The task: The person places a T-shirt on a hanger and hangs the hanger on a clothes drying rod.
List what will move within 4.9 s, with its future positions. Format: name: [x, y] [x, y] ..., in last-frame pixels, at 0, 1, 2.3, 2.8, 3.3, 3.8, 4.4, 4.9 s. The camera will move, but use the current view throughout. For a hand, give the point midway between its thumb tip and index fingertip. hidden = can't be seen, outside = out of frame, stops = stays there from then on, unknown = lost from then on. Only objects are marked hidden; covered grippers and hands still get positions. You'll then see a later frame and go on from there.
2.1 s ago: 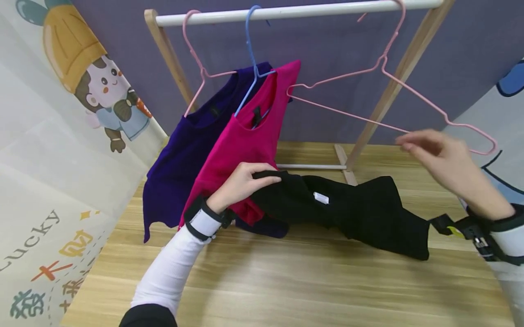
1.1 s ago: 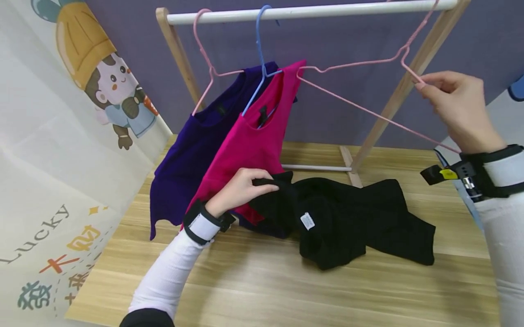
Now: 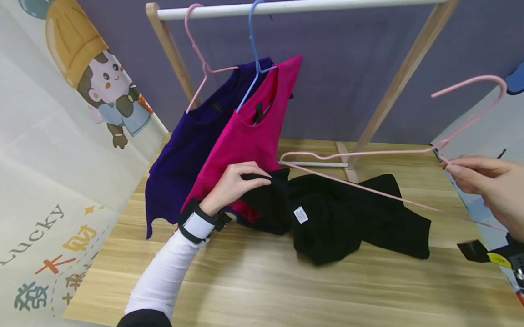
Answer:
pink wire hanger: [430, 165] [415, 204] [366, 192] [355, 187] [353, 179] [339, 180] [323, 173] [317, 169]
left hand: [272, 181] [273, 182] [302, 188] [323, 180] [341, 178] [339, 182] [324, 169] [319, 165]
right hand: [456, 164] [435, 206] [385, 196] [374, 191] [367, 188] [354, 188] [361, 200] [334, 237]

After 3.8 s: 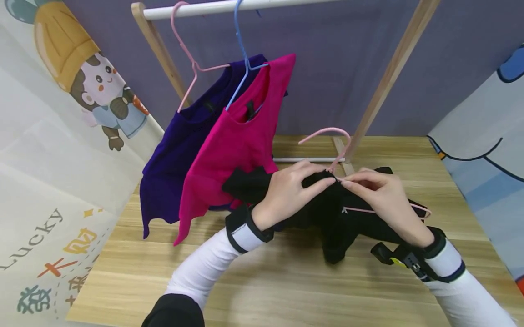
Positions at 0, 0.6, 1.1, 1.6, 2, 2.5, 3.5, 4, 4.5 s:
black T-shirt: [331, 209] [325, 207] [323, 208] [324, 209] [325, 210] [321, 216] [314, 219] [315, 216] [319, 215]
pink wire hanger: [332, 175] [316, 168] [309, 164] [299, 164] [292, 173] [277, 188] [293, 190] [300, 187] [311, 172]
left hand: [332, 177] [317, 164] [312, 160] [301, 162] [293, 172] [281, 192] [295, 193] [300, 191] [292, 184]
right hand: [348, 183] [354, 194] [329, 232] [340, 245] [379, 233] [409, 225] [362, 196] [360, 194] [372, 192]

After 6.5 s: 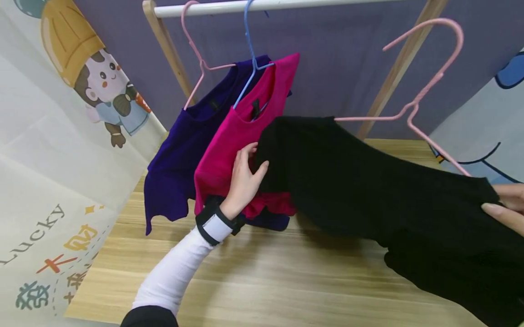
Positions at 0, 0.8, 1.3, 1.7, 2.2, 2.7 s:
black T-shirt: [389, 200] [391, 143] [363, 140] [347, 145] [337, 145] [339, 148]
pink wire hanger: [410, 118] [417, 35] [390, 32] [378, 44] [368, 59] [366, 59]
left hand: [263, 152] [258, 163] [262, 170] [266, 173] [270, 177] [277, 185]
right hand: [486, 199] [460, 116] [409, 113] [387, 123] [375, 132] [380, 143]

